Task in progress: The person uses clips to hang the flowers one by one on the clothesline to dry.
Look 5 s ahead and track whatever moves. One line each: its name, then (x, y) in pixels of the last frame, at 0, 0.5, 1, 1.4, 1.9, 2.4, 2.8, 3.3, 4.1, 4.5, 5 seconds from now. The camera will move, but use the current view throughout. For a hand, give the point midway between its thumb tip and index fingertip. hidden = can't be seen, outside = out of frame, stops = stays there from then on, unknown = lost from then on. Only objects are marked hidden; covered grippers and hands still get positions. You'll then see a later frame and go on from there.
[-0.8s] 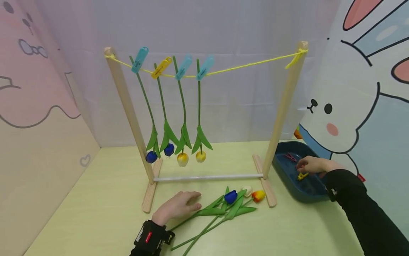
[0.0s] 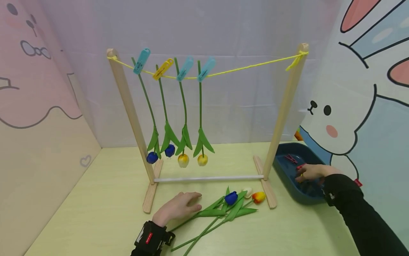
yellow clothespin: hidden (306, 173) (296, 152) (290, 152) (291, 155) (290, 156) (289, 156) stops
blue tulip: (197, 215) (197, 215) (197, 215) (197, 215) (196, 214) (195, 215) (195, 210) (195, 207) (196, 200) (194, 190) (195, 185)
left hand: (201, 202) (202, 202) (202, 203) (201, 203) (199, 217) (196, 219) (197, 215) (199, 208) (198, 200) (197, 192) (198, 190)
right hand: (295, 178) (299, 170) (294, 144) (290, 143) (290, 146) (289, 146) stops

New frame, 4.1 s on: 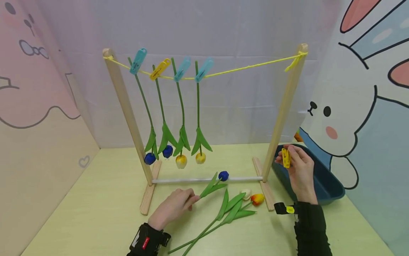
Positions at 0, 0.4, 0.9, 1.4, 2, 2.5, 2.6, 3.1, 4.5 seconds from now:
yellow clothespin: (286, 158) (286, 157) (285, 157) (285, 157) (286, 156) (286, 156) (286, 156) (286, 157) (260, 79)
blue tulip: (194, 201) (192, 192) (193, 187) (196, 183) (195, 177) (189, 174) (188, 174) (185, 172) (220, 120)
left hand: (196, 202) (195, 194) (196, 192) (196, 185) (189, 177) (184, 172) (184, 172) (180, 171) (219, 127)

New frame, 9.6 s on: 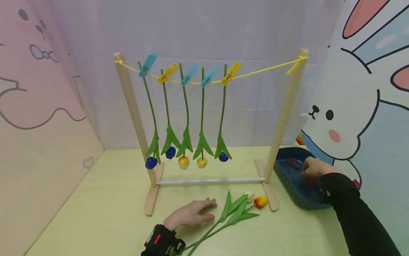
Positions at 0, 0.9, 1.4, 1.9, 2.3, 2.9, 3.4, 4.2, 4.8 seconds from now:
red clothespin: (310, 179) (292, 161) (298, 165) (299, 164) stops
white tulip: (216, 224) (216, 224) (215, 225) (213, 223) (208, 217) (207, 205) (211, 199) (212, 180) (208, 172)
left hand: (216, 211) (210, 232) (208, 234) (205, 232) (204, 223) (205, 209) (208, 201) (201, 184) (194, 176)
right hand: (301, 174) (289, 157) (296, 157) (298, 155) stops

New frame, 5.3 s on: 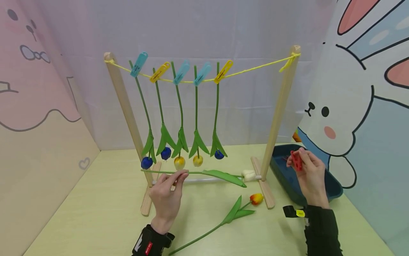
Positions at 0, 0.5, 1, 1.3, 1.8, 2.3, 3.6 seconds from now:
red clothespin: (297, 161) (297, 161) (296, 161) (294, 158) (291, 153) (287, 134) hidden
white tulip: (199, 172) (191, 169) (186, 172) (182, 173) (187, 169) (201, 161) hidden
left hand: (187, 173) (179, 170) (175, 171) (177, 169) (186, 167) (199, 160) unknown

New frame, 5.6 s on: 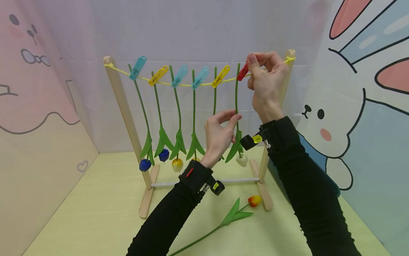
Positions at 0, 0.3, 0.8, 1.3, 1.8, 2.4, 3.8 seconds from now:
left hand: (238, 114) (238, 114) (237, 114) (224, 186) (212, 213) stops
right hand: (250, 55) (245, 58) (245, 59) (288, 116) (286, 157) (281, 165) (292, 176)

